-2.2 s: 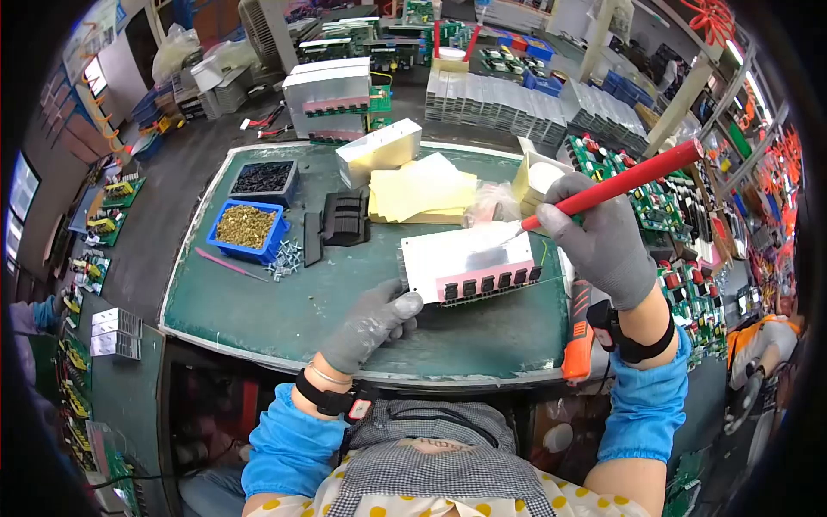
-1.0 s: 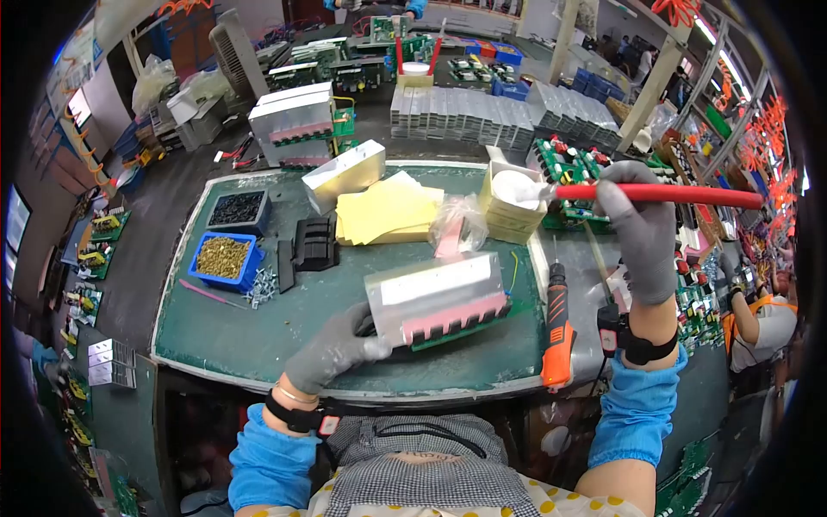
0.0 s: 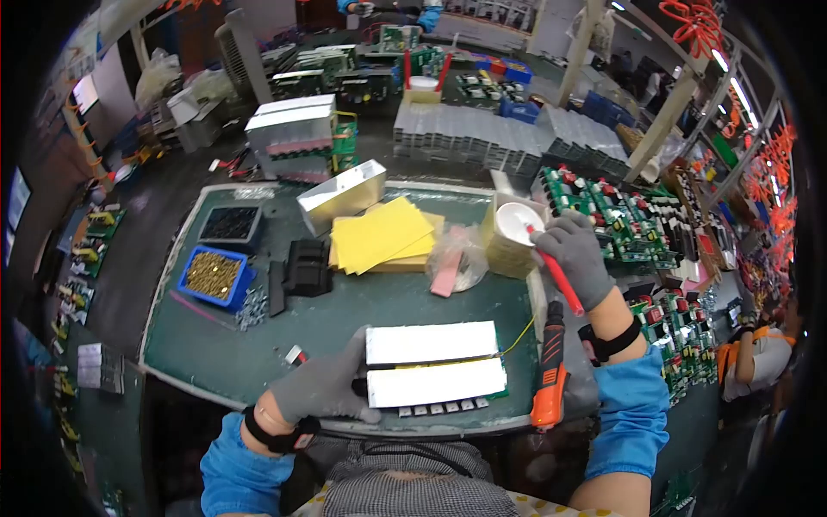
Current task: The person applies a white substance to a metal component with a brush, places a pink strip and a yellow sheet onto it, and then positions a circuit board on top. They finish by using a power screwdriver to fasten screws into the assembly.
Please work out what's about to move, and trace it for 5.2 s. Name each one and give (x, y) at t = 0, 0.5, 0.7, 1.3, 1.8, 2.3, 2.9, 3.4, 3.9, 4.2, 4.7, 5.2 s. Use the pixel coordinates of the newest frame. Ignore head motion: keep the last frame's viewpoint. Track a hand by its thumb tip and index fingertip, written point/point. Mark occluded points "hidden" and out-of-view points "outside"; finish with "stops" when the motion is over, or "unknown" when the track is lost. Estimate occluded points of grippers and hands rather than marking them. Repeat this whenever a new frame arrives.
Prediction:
red-handled brush: (556, 271) (615, 255) (547, 302) (484, 303) (529, 298) (583, 301) (480, 292) (531, 292) (580, 291) (526, 298) (574, 294) (577, 288)
circuit board with aluminum heat sinks: (434, 367) (439, 387) (440, 409) (435, 411) (439, 411) (440, 411) (438, 412) (440, 412) (443, 410) stops
left hand: (379, 416)/(375, 331) (374, 408)/(365, 338) (364, 403)/(367, 365) (361, 409)/(370, 373) (363, 408)/(371, 373) (367, 417)/(369, 374) (360, 410)/(367, 374) (366, 416)/(370, 374) (369, 422)/(367, 376) (367, 421)/(365, 375) stops
right hand: (539, 253)/(537, 241) (596, 252)/(591, 243) (511, 314)/(509, 318) (430, 347)/(443, 345) (484, 347)/(494, 342) (551, 330)/(555, 329) (421, 349)/(436, 347) (503, 339)/(515, 336) (541, 324)/(544, 325) (487, 349)/(497, 346) (546, 331)/(550, 329) (542, 330)/(546, 327)

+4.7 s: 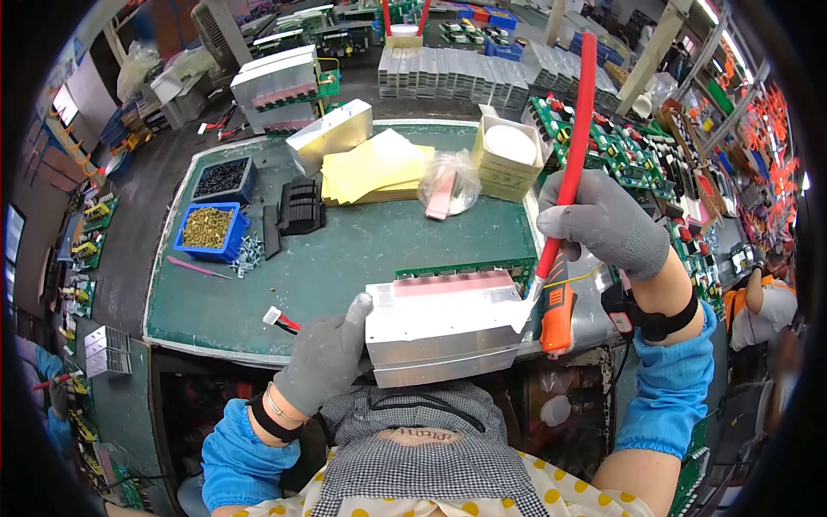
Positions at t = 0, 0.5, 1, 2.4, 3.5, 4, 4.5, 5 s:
red-handled brush: (569, 187) (570, 178) (664, 119) (542, 103) stops
circuit board with aluminum heat sinks: (446, 328) (446, 325) (439, 303) (424, 295) (406, 308) stops
pink strip: hidden hidden hidden (438, 207) (467, 276) (438, 336) (439, 381) (454, 377)
left hand: (371, 355)/(362, 295) (370, 354)/(359, 291) (379, 355)/(358, 278) (361, 348)/(339, 264) (463, 307)/(456, 306) (428, 367)/(416, 354) (442, 404)/(430, 388) (441, 396)/(427, 381)
right hand: (544, 223)/(548, 225) (539, 217)/(543, 220) (632, 100)/(623, 81) (446, 211)/(447, 203) (517, 256)/(482, 241) (497, 293)/(478, 298) (453, 394)/(449, 304) (466, 386)/(469, 311)

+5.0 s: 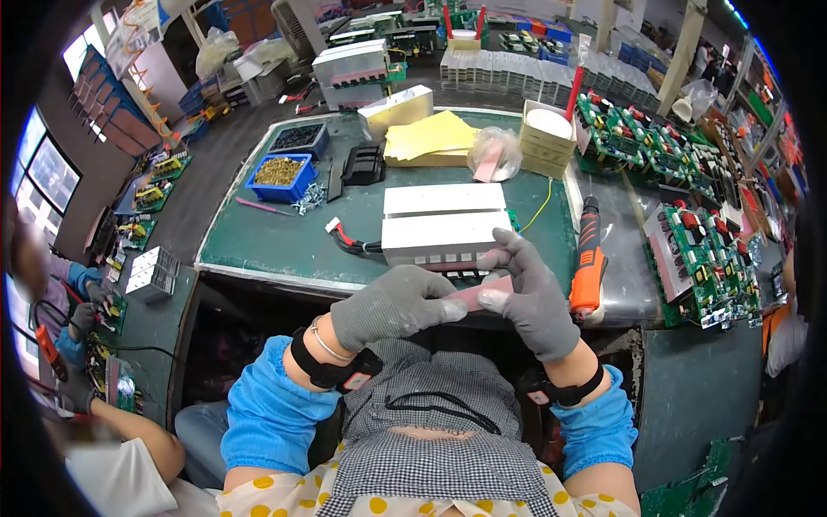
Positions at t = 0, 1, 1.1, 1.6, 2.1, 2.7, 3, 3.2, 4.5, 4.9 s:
pink strip: (476, 296) (446, 256) (446, 254) (445, 248) (444, 248) (444, 247) (442, 246) (438, 245) hidden hidden
left hand: (461, 312)/(451, 306) (412, 258)/(395, 263) (412, 256)/(393, 263) (409, 254)/(379, 256) (411, 250)/(376, 253) (410, 254)/(374, 251) (409, 253)/(375, 252) (410, 252)/(374, 252) (327, 244)/(314, 247) (329, 243)/(315, 251)
right hand: (484, 296)/(495, 235) (487, 253)/(526, 217) (485, 251)/(526, 215) (479, 244)/(542, 202) (480, 245)/(538, 199) (479, 245)/(534, 200) (467, 249)/(527, 203) (435, 247)/(487, 196) (490, 173)/(495, 173) (492, 173)/(493, 175)

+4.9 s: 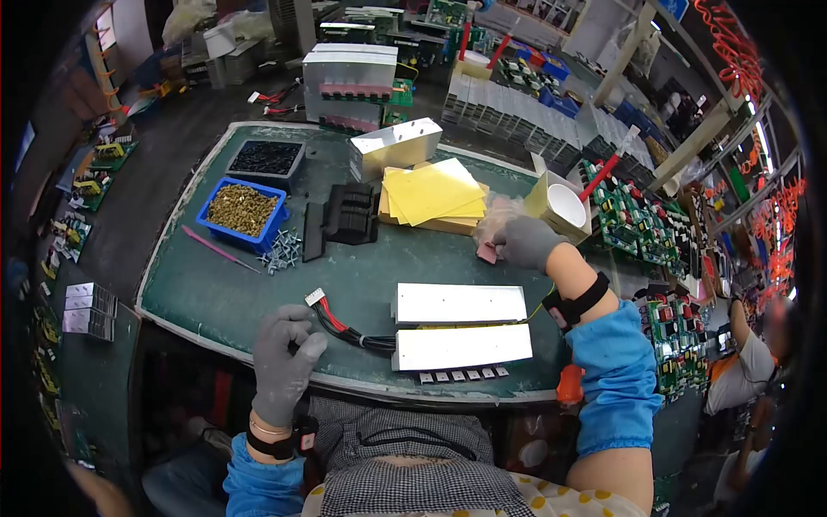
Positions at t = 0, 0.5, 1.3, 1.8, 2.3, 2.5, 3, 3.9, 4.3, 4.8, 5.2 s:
pink strip: (488, 248) (492, 243) (525, 268) (521, 258) (473, 249) (464, 265) (464, 283) (467, 285) (466, 285) (465, 285) hidden
left hand: (322, 340)/(303, 346) (311, 344)/(296, 341) (531, 264)/(516, 268) (515, 283)/(499, 275) (424, 258)/(428, 250) (421, 267)/(430, 260) (419, 278)/(430, 276) (434, 322)/(422, 285) (427, 318)/(421, 285) (431, 321)/(420, 284) (442, 319)/(437, 272)
right hand: (500, 252)/(497, 249) (508, 241)/(506, 237) (573, 241)/(547, 236) (544, 260)/(523, 256) (517, 260)/(510, 253) (508, 268)/(497, 260) (501, 282)/(488, 278) (510, 324)/(496, 258) (510, 324)/(498, 260) (511, 322)/(496, 263) (501, 320)/(478, 260)

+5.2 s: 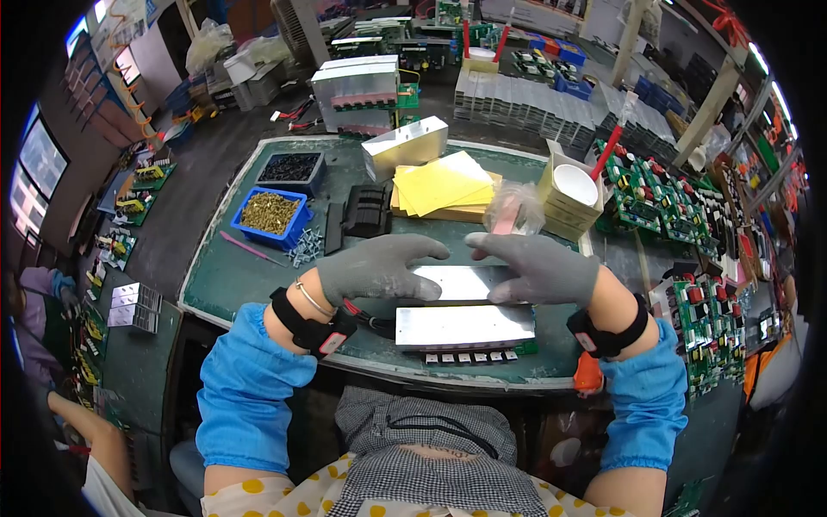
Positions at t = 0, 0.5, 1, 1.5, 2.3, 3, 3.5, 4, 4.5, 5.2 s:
yellow insulating sheet: hidden (441, 181) (446, 173) (458, 150) (478, 294) (470, 305) (469, 304) stops
left hand: (436, 297)/(438, 255) (400, 233)/(399, 201) (423, 202)/(406, 164) (393, 142)/(394, 149) (430, 269)/(419, 236) (412, 290)/(393, 254) (412, 290)/(401, 257) (415, 291)/(405, 258) (302, 167)/(294, 155) (286, 149)/(286, 152)
right hand: (498, 297)/(472, 240) (515, 298)/(496, 244) (513, 298)/(498, 248) (548, 230)/(564, 178) (521, 290)/(545, 238) (511, 301)/(524, 255) (509, 298)/(521, 255) (484, 325)/(466, 306) (479, 323)/(464, 303) (478, 328)/(462, 305)

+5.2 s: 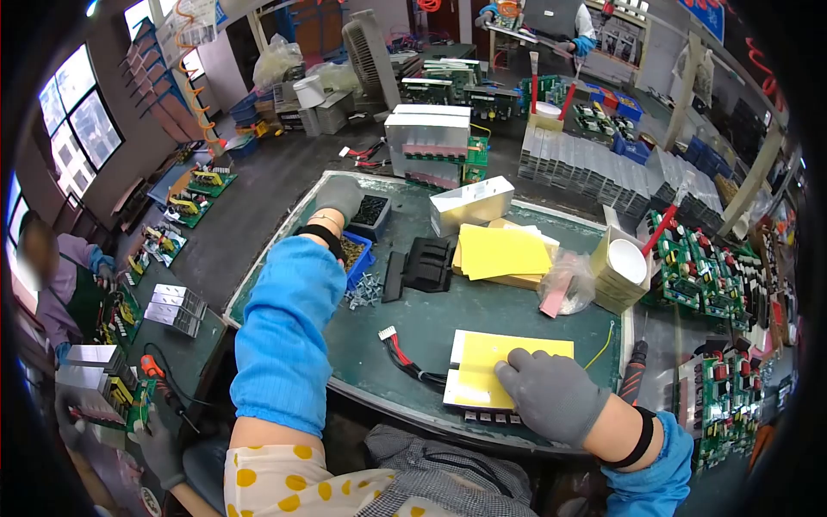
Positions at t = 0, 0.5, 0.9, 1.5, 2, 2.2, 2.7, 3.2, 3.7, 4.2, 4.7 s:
handful of black screws: hidden (446, 284) (518, 336) (544, 350) hidden hidden hidden (461, 323) (436, 314) (433, 318) (458, 331)
left hand: (354, 188)/(353, 191) (443, 260)/(453, 281) (520, 324)/(511, 344) (558, 336)/(536, 344) (447, 288)/(465, 286) (436, 304)/(455, 299) (431, 315)/(446, 317) (450, 306)/(465, 331) (426, 308)/(438, 289) (425, 317)/(441, 302) (446, 334)/(468, 316)
right hand: (520, 396)/(509, 374) (514, 379)/(511, 361) (545, 351)/(541, 338) (561, 345)/(553, 342) (501, 341)/(505, 336) (498, 341)/(504, 338) (499, 342)/(501, 341) (501, 343)/(504, 332) (545, 344)/(548, 341) (542, 347)/(545, 345) (527, 361)/(528, 339)

